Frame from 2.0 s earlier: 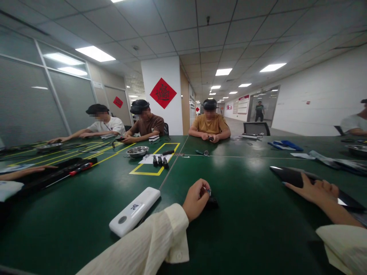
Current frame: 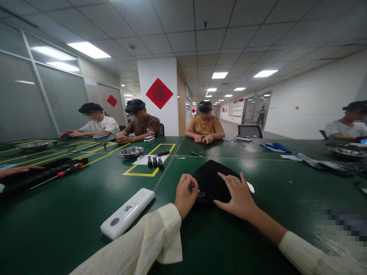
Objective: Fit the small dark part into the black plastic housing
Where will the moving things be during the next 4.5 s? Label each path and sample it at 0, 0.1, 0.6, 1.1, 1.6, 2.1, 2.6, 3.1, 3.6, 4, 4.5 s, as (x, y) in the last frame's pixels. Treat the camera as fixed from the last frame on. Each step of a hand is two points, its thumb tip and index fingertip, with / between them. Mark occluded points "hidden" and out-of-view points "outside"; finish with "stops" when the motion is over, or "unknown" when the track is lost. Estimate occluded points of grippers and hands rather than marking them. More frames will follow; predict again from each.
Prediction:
glossy black plastic housing: (218, 180) (218, 183) (224, 192) (224, 192) (224, 192) (224, 192) (224, 192) (224, 192) (220, 186) (222, 191) (221, 191)
left hand: (194, 188)/(197, 188) (195, 188)/(196, 187) (195, 190)/(195, 182) (189, 194)/(198, 186) (191, 195)/(199, 187) (192, 195)/(199, 188) (191, 187)/(192, 183) (192, 189)/(194, 185) (209, 202)/(200, 186) (210, 208)/(201, 181) (208, 204)/(196, 176)
right hand: (217, 200)/(219, 173) (217, 201)/(218, 175) (247, 174)/(249, 164) (281, 180)/(282, 177) (289, 184)/(288, 186) (249, 176)/(242, 169) (210, 229)/(196, 226) (210, 232)/(197, 228) (223, 196)/(214, 186) (233, 185)/(232, 173) (232, 186)/(236, 174)

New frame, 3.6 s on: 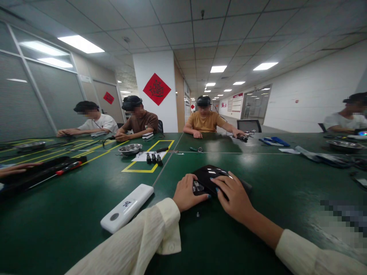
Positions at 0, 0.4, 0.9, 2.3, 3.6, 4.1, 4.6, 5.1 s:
glossy black plastic housing: (218, 180) (220, 185) (219, 185) (223, 187) (219, 194) (218, 196) (225, 188) (226, 179)
small dark hinge bracket: (198, 188) (200, 189) (199, 187) (203, 188) (230, 170) (220, 172) (231, 172) hidden
small silver screw: (198, 215) (198, 215) (198, 215) (198, 215) (198, 215) (198, 215) (198, 215) (196, 199)
left hand: (207, 196)/(198, 181) (208, 202)/(199, 176) (206, 197)/(194, 171) (209, 202)/(204, 178) (192, 179)/(196, 175) (193, 179)/(195, 176) (201, 198)/(196, 201) (209, 208)/(197, 211)
right hand: (220, 190)/(211, 180) (231, 179)/(230, 167) (230, 179)/(234, 168) (218, 197)/(209, 181) (229, 174)/(230, 172) (221, 175)/(224, 164) (239, 165)/(232, 164) (237, 174)/(232, 182)

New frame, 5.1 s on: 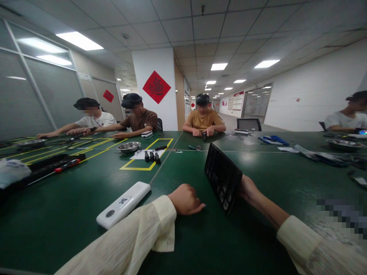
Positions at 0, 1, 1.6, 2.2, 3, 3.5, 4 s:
glossy black plastic housing: (222, 177) (212, 182) (211, 182) (209, 186) stops
small silver screw: (191, 197) (188, 172) (189, 175) hidden hidden hidden hidden
left hand: (204, 206)/(192, 208) (188, 171)/(187, 183) (191, 175)/(190, 185) (196, 178)/(195, 186) (199, 181)/(197, 191) (197, 184)/(197, 182) (197, 183)/(197, 183)
right hand: (233, 173)/(229, 180) (222, 181)/(219, 187) (222, 180)/(218, 184) (220, 183)/(215, 187) (221, 184)/(215, 187) (220, 183)/(214, 183) (220, 183)/(213, 182)

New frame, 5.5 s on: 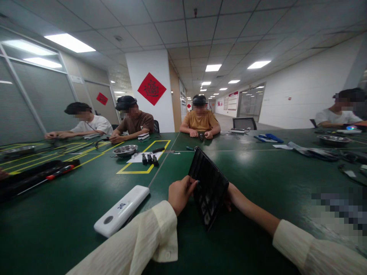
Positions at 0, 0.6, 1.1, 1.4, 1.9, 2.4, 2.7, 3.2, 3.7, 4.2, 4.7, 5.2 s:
glossy black plastic housing: (209, 187) (209, 187) (213, 186) (217, 182) (216, 182) (216, 183) (216, 183) (215, 182) (205, 185) (203, 185) (199, 191) (197, 192)
small dark hinge bracket: hidden hidden hidden hidden hidden hidden hidden hidden (220, 183) (217, 186) (216, 190) (213, 190)
left hand: (196, 182)/(194, 185) (192, 176)/(194, 178) (183, 170)/(185, 173) (172, 170)/(170, 168) (180, 181)/(176, 180) (178, 181)/(177, 181) (174, 180)/(175, 184) (191, 183)/(191, 184) (195, 183)/(191, 188) (193, 180)/(192, 185) (194, 181)/(192, 188) (193, 180)/(193, 191)
right hand: (218, 183)/(211, 182) (219, 182)/(212, 179) (222, 180)/(216, 186) (226, 179)/(218, 177) (224, 178)/(218, 178) (225, 178)/(218, 179) (224, 178)/(217, 179) (224, 180)/(219, 180) (222, 183)/(218, 183) (219, 187)/(215, 185) (217, 191)/(211, 192) (216, 192)/(209, 195)

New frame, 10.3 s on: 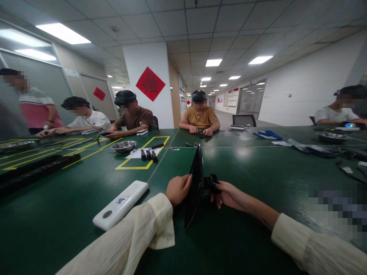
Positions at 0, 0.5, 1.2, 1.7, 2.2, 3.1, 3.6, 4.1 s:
left hand: (192, 177)/(191, 186) (191, 179)/(191, 183) (190, 178)/(192, 180) (190, 179)/(192, 180) (189, 178)/(191, 178) (191, 178)/(190, 181) (191, 176)/(192, 183) (190, 177)/(189, 186)

